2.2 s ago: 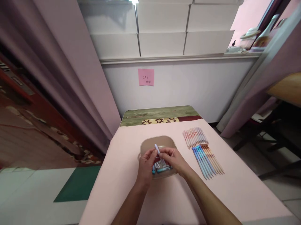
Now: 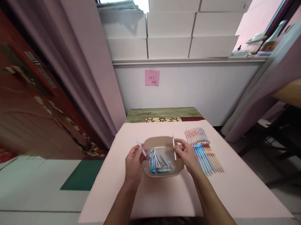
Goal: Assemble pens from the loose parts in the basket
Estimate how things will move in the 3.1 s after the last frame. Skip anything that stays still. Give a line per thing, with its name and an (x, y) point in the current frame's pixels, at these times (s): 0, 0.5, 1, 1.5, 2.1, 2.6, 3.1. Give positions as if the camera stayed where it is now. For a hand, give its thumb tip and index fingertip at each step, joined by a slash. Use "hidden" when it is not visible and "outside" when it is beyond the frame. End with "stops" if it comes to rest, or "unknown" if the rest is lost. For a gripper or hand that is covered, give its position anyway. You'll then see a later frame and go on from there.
lavender pen barrel: (142, 149) (154, 154) (157, 157) (154, 154) (142, 152) (141, 150) (140, 154)
white pen refill: (174, 148) (175, 144) (169, 146) (154, 147) (142, 147) (141, 146) (139, 150)
left hand: (144, 147)/(145, 145) (156, 156)/(157, 154) (160, 158)/(161, 155) (156, 156)/(157, 155) (145, 153)/(145, 150) (148, 149)/(146, 148) (147, 150)/(146, 151)
right hand: (174, 147)/(173, 142) (176, 142)/(172, 142) (173, 143)/(168, 143) (171, 146)/(167, 142) (160, 159)/(161, 157) (162, 154)/(164, 152) (164, 154)/(165, 153)

